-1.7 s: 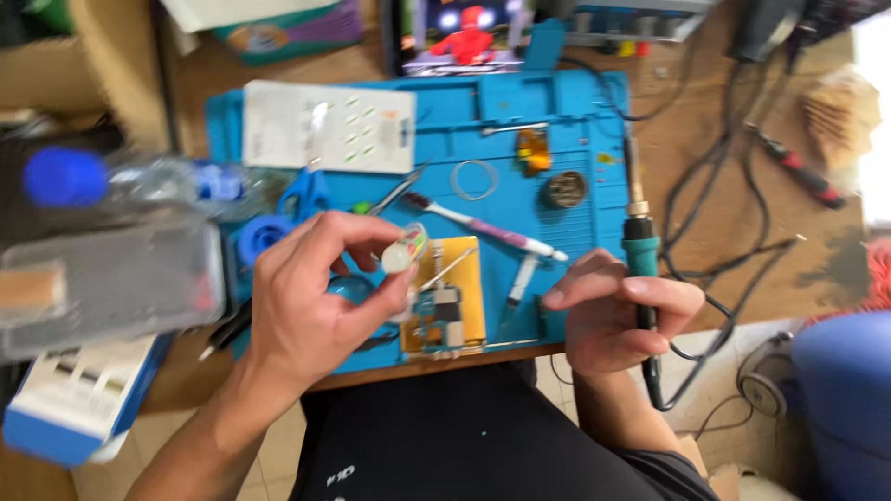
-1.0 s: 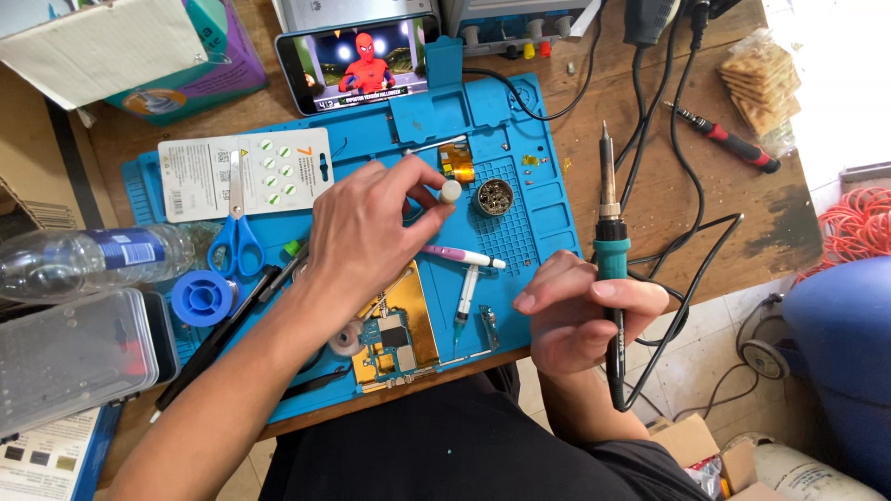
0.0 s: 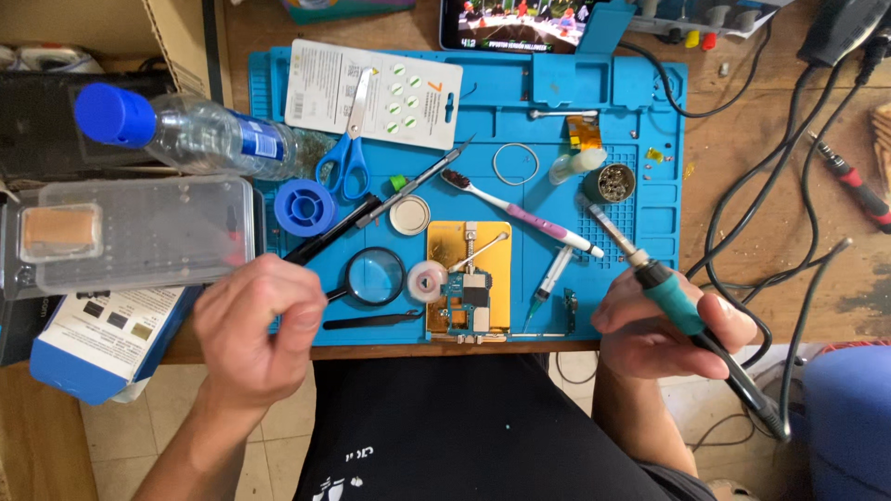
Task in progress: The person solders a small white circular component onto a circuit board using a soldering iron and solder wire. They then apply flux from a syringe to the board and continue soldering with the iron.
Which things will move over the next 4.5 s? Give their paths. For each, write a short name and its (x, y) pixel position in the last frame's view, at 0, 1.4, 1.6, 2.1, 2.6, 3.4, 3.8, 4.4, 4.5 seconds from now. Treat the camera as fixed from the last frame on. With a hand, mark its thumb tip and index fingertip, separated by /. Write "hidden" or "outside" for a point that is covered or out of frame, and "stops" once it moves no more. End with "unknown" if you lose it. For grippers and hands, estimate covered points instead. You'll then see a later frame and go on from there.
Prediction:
soldering iron with teal grip: (671, 296) (671, 291) (661, 287) (667, 299) (656, 301) (586, 274) (532, 281) (535, 289) (530, 290)
blue solder wire spool: (303, 207) (303, 207) (303, 207) (303, 207) (311, 211) (435, 308) (447, 318) (411, 312) (409, 305)
left hand: (305, 301)/(314, 310) (284, 304)/(279, 288) (338, 246)/(342, 244) (312, 224)/(318, 180) (284, 225)/(311, 189) (436, 333)/(449, 280) (452, 341)/(471, 292) (453, 317)/(437, 281) (447, 306)/(445, 280)
right hand: (720, 375)/(706, 304) (691, 331)/(706, 297) (679, 326)/(690, 296) (687, 340)/(698, 307) (685, 342)/(686, 308) (543, 306)/(590, 304) (490, 311)/(527, 303) (491, 311)/(532, 322) (492, 313)/(523, 325)

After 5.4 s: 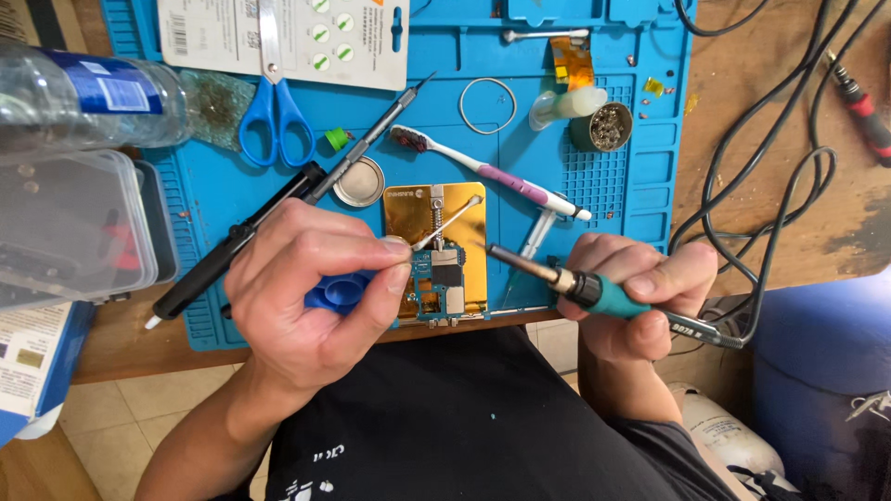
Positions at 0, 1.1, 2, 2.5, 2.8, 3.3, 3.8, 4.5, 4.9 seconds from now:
soldering iron with teal grip: (606, 296) (602, 300) (598, 299) (620, 276) (607, 297) (568, 299) (562, 298) stops
blue solder wire spool: (340, 292) (350, 286) (353, 283) (294, 295) (284, 303) (287, 277) stops
left hand: (399, 252)/(395, 252) (413, 249)/(409, 243) (419, 246)/(413, 248) (357, 253)/(352, 255) (315, 237)/(317, 248) (302, 213)/(325, 222) (325, 213)/(328, 220) stops
right hand: (650, 317)/(642, 293) (644, 313)/(637, 294) (640, 317)/(633, 293) (622, 316)/(650, 278) (602, 319)/(626, 299) (598, 324)/(590, 298) (583, 317)/(585, 299) stops

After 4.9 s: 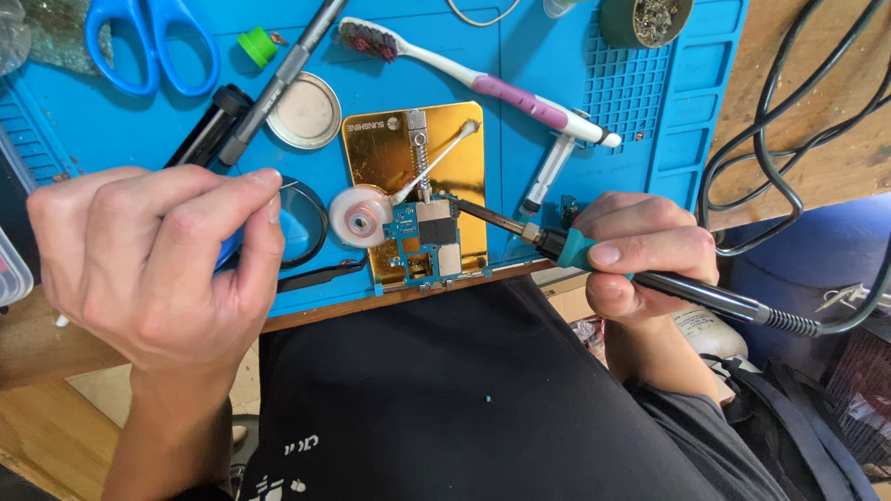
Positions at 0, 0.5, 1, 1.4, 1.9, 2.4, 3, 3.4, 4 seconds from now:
soldering iron with teal grip: (578, 250) (578, 252) (577, 252) (577, 254) (575, 251) (601, 245) (623, 238) stops
left hand: (256, 160)/(264, 175) (263, 166)/(261, 175) (252, 168)/(265, 175) (264, 174)/(265, 184) (267, 207)/(267, 219) (289, 245)/(283, 252) (392, 208)/(401, 214) (402, 214)/(399, 209) (413, 216)/(404, 216)
right hand: (604, 277)/(605, 255) (606, 282)/(606, 256) (604, 279)/(610, 258) (603, 284)/(608, 260) (603, 283)/(606, 258) (627, 273)/(639, 252) (692, 259)/(673, 218) stops

